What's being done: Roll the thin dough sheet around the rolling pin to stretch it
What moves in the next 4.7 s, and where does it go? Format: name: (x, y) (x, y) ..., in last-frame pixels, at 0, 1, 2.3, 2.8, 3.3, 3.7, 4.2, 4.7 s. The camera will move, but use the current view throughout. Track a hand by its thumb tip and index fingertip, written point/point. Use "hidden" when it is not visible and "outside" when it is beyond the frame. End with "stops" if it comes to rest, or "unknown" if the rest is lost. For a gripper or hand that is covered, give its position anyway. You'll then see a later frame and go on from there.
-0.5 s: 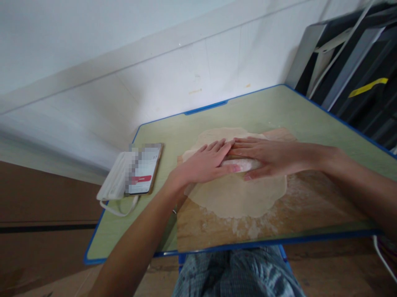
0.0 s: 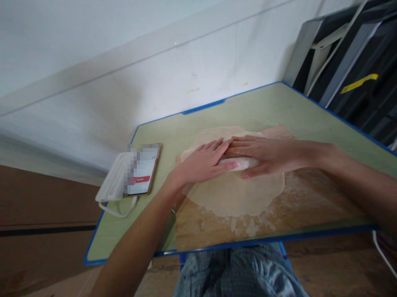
left hand: (239, 164)/(232, 141) (237, 155)/(232, 144) (238, 158)/(231, 144) (238, 158)/(231, 145) (237, 157)/(230, 146) (237, 157)/(230, 147) (233, 144)/(227, 141) (230, 141)/(226, 146)

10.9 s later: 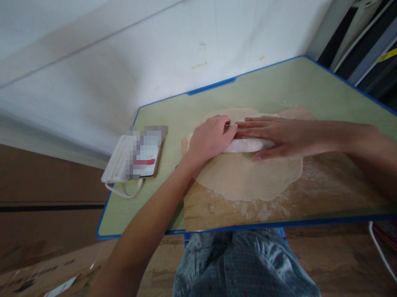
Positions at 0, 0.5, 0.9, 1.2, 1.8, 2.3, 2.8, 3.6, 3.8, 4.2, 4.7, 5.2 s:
left hand: (236, 124)/(230, 132) (235, 123)/(230, 131) (234, 123)/(230, 130) (234, 123)/(231, 130) (235, 122)/(231, 119) (242, 124)/(235, 128) (238, 124)/(232, 130) stops

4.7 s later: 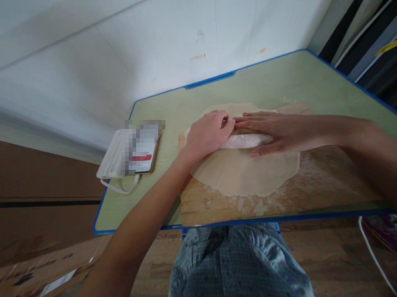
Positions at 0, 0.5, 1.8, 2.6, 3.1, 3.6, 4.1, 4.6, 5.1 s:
floured rolling pin: (243, 141) (239, 140) (247, 138) (248, 161) (244, 175) (236, 169) (227, 149) (240, 165) (240, 168)
thin dough sheet: (242, 156) (239, 155) (242, 152) (242, 146) (236, 149) (229, 145) (236, 160) (231, 146) (233, 146)
left hand: (231, 120)/(228, 125) (229, 117)/(228, 124) (229, 117)/(225, 117) (243, 156)/(234, 141) (234, 183)/(227, 156) (228, 178)/(223, 154) (217, 162)/(206, 140) (233, 184)/(221, 153) (235, 186)/(222, 154)
right hand: (250, 155)/(227, 126) (251, 153)/(227, 126) (251, 120)/(241, 114) (253, 164)/(247, 140) (254, 177)/(249, 155) (246, 162)/(236, 141) (213, 125)/(212, 109) (249, 147)/(236, 133) (256, 153)/(248, 136)

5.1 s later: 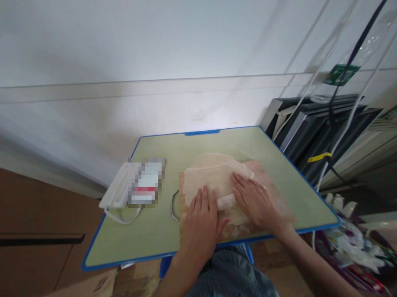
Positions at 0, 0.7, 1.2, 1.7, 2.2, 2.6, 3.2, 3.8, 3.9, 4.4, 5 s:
floured rolling pin: (226, 202) (227, 202) (228, 202) (227, 202) (228, 209) (227, 200) (227, 206) stops
left hand: (222, 217)/(214, 191) (223, 212)/(216, 190) (222, 209)/(214, 189) (212, 195)/(209, 185) (214, 206)/(212, 190) (212, 193)/(208, 180) (217, 204)/(210, 187) (220, 215)/(213, 194) (218, 208)/(211, 190) (219, 214)/(213, 195) (216, 208)/(210, 189)
right hand: (235, 192)/(230, 179) (235, 190)/(229, 180) (235, 189)/(232, 176) (237, 186)/(234, 174) (243, 197)/(237, 184) (236, 184)/(233, 174) (241, 190)/(236, 179) (243, 202)/(238, 188) (241, 195)/(236, 182) (243, 202)/(239, 188) (242, 196)/(236, 184)

